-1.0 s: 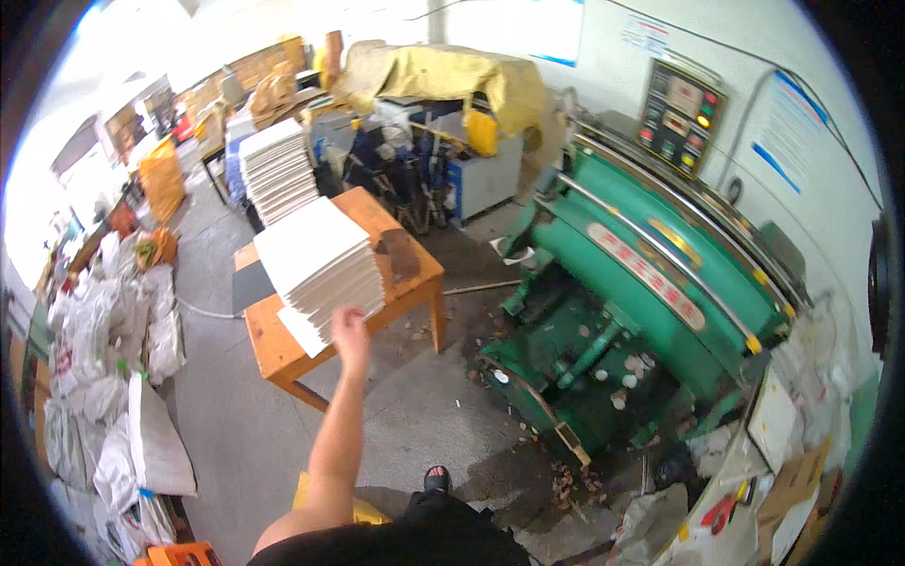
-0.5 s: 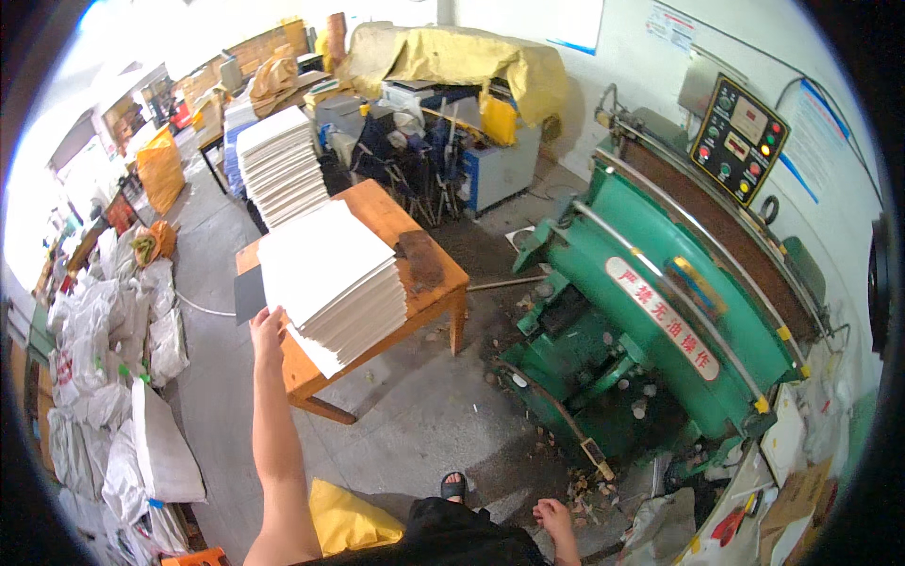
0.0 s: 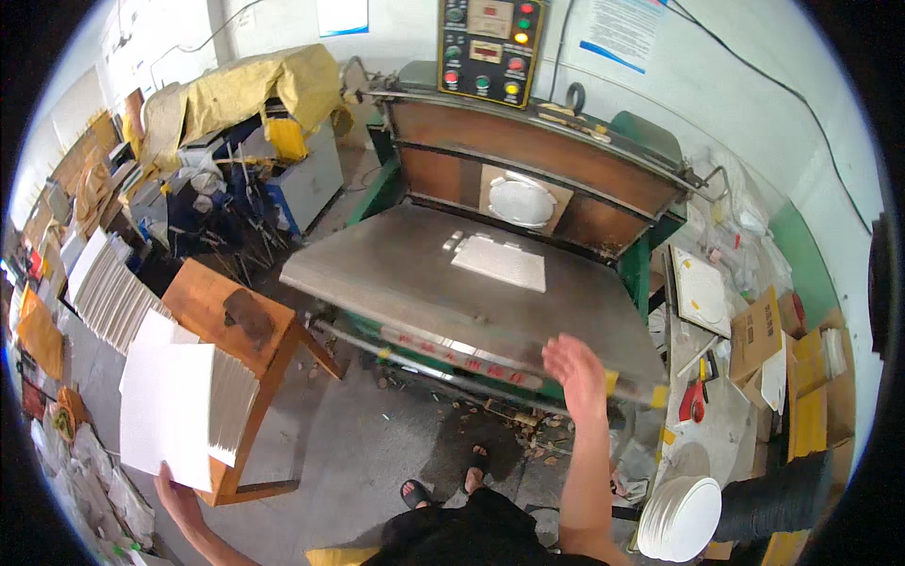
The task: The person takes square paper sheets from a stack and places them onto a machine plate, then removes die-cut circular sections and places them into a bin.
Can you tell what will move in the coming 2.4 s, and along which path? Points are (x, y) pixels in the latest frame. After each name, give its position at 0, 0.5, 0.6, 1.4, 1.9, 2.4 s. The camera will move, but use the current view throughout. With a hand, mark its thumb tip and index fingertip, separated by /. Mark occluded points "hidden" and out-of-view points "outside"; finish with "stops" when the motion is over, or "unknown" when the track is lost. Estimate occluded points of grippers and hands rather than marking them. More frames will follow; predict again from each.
blank white square paper sheet: (167, 412) (468, 398) (482, 377) (497, 286) (505, 290) (505, 290)
white paper sheet with die-cut circle: (501, 262) (491, 289) (495, 282) (638, 398) (608, 410) (624, 458)
left hand: (165, 467)/(171, 454) (421, 431)/(427, 424) (443, 411)/(450, 406) (519, 325)/(504, 305) (469, 312)/(459, 310) (543, 360)/(545, 364)
right hand: (571, 350)/(562, 342) (527, 293)/(523, 297) (531, 291)/(527, 293) (646, 457)/(651, 445) (621, 483)/(624, 473) (617, 516)/(619, 506)

